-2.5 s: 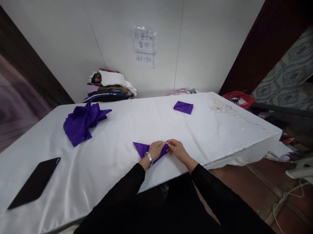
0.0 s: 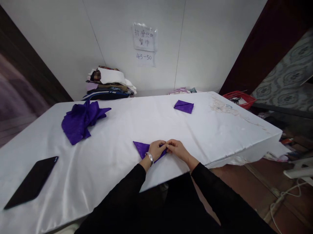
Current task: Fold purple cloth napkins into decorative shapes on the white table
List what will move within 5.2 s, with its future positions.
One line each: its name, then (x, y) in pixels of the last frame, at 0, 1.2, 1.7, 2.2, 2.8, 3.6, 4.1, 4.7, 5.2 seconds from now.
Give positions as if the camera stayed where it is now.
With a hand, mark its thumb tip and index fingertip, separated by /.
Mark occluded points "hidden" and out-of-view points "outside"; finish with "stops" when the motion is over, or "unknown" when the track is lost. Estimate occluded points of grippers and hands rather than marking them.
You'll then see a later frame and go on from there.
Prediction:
purple cloth napkin folded into a triangle: (150, 151) (151, 150) (151, 150) (151, 150) (150, 149) (154, 154) (152, 154) (153, 158) (156, 156)
left hand: (167, 144)/(167, 145) (167, 145)/(166, 141) (167, 147)/(167, 143) (167, 146)/(167, 145) (167, 147)/(168, 145) (154, 145)/(153, 139) (137, 143)/(139, 141) (140, 152)/(141, 149) (162, 163)/(160, 149)
right hand: (166, 145)/(165, 145) (172, 146)/(167, 144) (173, 146)/(169, 147) (172, 144)/(169, 144) (168, 151)/(166, 143) (163, 161)/(165, 147) (163, 160)/(165, 147) (167, 156)/(164, 147) (170, 153)/(170, 143)

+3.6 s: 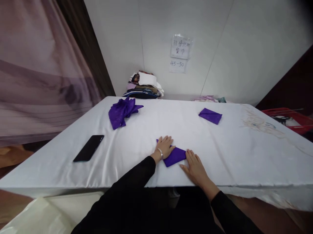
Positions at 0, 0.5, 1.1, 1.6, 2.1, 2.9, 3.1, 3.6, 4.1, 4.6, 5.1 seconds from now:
left hand: (175, 147)/(175, 141) (160, 141)/(161, 139) (162, 149)/(163, 147) (181, 166)/(180, 153) (177, 165)/(182, 153) (156, 149)/(155, 142) (171, 156)/(168, 146) (157, 148)/(154, 141) (167, 151)/(170, 150) (164, 149)/(164, 152) (171, 150)/(170, 151)
right hand: (181, 165)/(185, 152) (182, 164)/(185, 152) (187, 161)/(185, 151) (190, 159)/(191, 149) (165, 158)/(169, 145) (181, 161)/(186, 149) stops

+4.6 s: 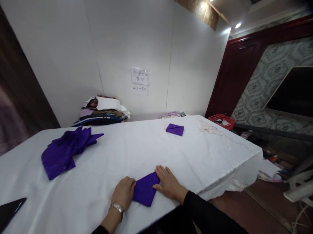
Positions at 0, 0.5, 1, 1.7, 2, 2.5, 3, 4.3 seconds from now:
purple cloth napkin folded into a triangle: (146, 189) (148, 189) (144, 181) (140, 181) (136, 181) (139, 183) (136, 184) (137, 185)
left hand: (135, 182)/(136, 185) (143, 180)/(143, 181) (140, 175)/(139, 176) (143, 182)/(141, 170) (140, 184)/(141, 170) (140, 183)/(138, 171) (106, 191)/(108, 185) (114, 184)/(115, 190)

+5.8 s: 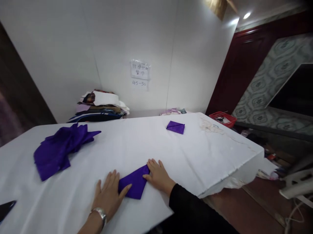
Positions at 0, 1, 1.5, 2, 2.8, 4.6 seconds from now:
left hand: (128, 187)/(121, 174) (135, 184)/(129, 171) (132, 188)/(128, 174) (129, 190)/(124, 175) (132, 174)/(132, 172) (139, 174)/(138, 176)

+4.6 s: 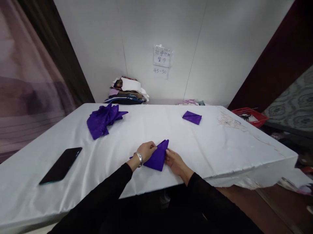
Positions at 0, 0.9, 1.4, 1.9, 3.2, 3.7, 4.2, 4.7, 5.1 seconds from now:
purple cloth napkin folded into a triangle: (156, 157) (169, 145) (179, 117) stops
left hand: (156, 148)/(156, 150) (157, 142)/(156, 143) (153, 142)/(154, 143) stops

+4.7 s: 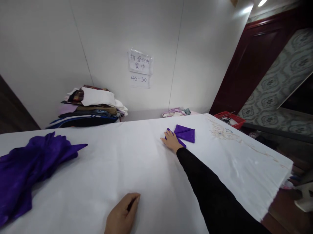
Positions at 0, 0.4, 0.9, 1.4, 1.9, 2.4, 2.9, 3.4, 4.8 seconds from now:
square purple cloth napkin: (15, 185) (15, 185) (15, 185) (15, 185) (15, 185) (15, 191) (15, 190) (122, 205) (130, 207)
left hand: (138, 199)/(140, 197) (139, 198)/(141, 197) (139, 198)/(140, 196) (138, 199)/(143, 198) outside (20, 220)/(0, 212) outside outside (162, 225)/(162, 212)

